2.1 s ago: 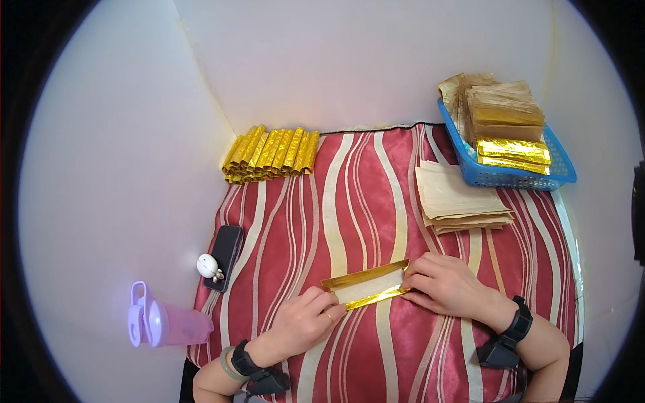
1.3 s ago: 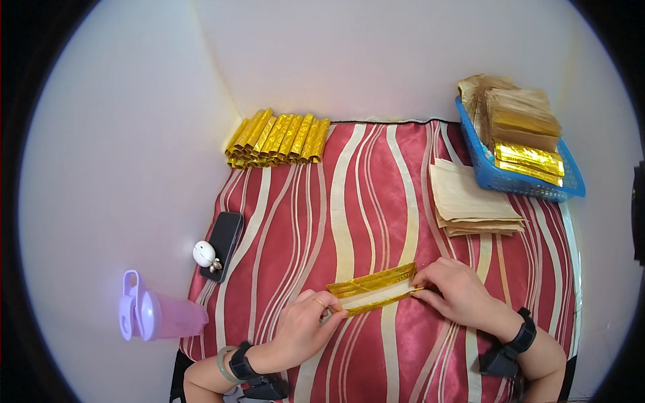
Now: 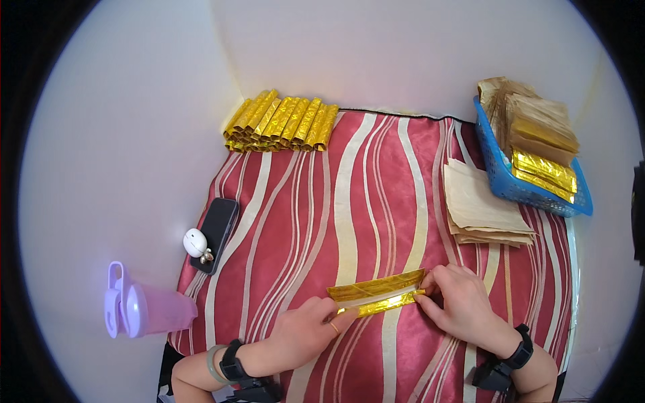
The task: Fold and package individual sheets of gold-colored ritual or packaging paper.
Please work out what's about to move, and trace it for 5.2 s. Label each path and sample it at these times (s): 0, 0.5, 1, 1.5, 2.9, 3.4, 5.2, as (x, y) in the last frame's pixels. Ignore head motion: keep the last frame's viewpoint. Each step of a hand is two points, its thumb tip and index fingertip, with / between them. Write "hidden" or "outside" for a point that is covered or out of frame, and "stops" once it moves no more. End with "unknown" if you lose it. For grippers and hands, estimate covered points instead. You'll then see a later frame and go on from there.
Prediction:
gold foil paper sheet: (377, 293) (377, 292) (379, 290) (379, 289) (380, 317) (375, 305) (371, 305)
left hand: (341, 322)/(350, 310) (331, 328)/(364, 306) (332, 326)/(364, 303) (332, 321)/(365, 300) (375, 297)/(392, 268) (364, 300)/(371, 293) (335, 328)/(335, 322)
right hand: (420, 298)/(430, 289) (420, 297)/(430, 290) (421, 298)/(430, 290) (412, 322)/(395, 299) (396, 334)/(387, 310) (409, 316)/(410, 281) (406, 298)/(410, 291)

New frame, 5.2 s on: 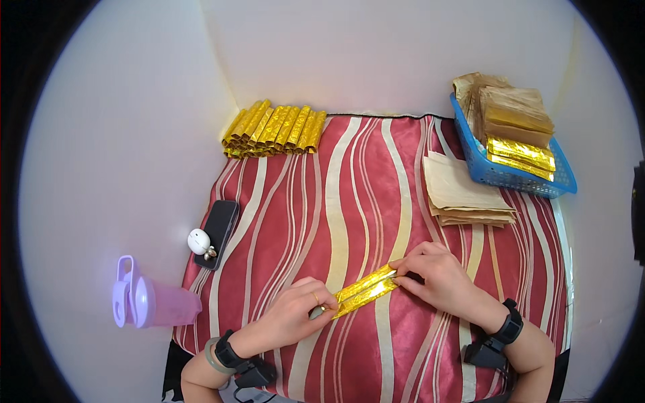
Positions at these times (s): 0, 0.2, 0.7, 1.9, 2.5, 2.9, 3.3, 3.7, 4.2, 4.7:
left hand: (332, 315)/(331, 308) (335, 316)/(333, 305) (332, 317)/(333, 306) (326, 321)/(357, 302) (328, 323)/(341, 307) (327, 323)/(336, 312) (331, 309)/(334, 303) (327, 304)/(325, 299) (326, 303)/(328, 292) (328, 305)/(328, 303)
right hand: (397, 282)/(401, 275) (398, 284)/(401, 276) (398, 281)/(396, 271) (371, 360)/(361, 296) (392, 345)/(387, 276) (398, 307)/(385, 277) (395, 289)/(386, 279) (386, 275)/(387, 264) (388, 278)/(390, 268) (400, 279)/(394, 273)

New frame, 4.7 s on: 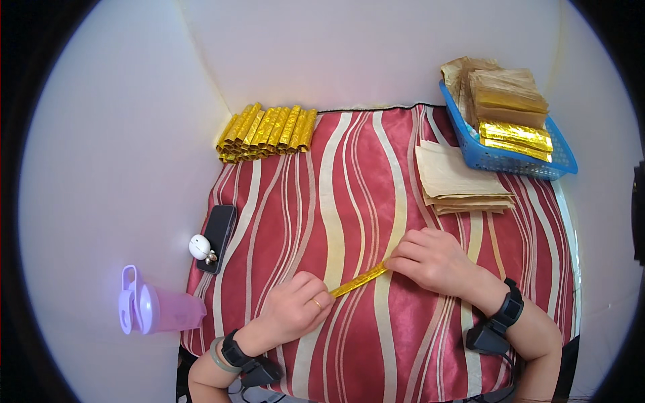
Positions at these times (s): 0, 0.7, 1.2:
left hand: (329, 302)/(328, 300) (350, 294)/(370, 275) (347, 294)/(371, 276)
right hand: (400, 272)/(393, 265) (406, 267)/(401, 260) (389, 309)/(380, 253)

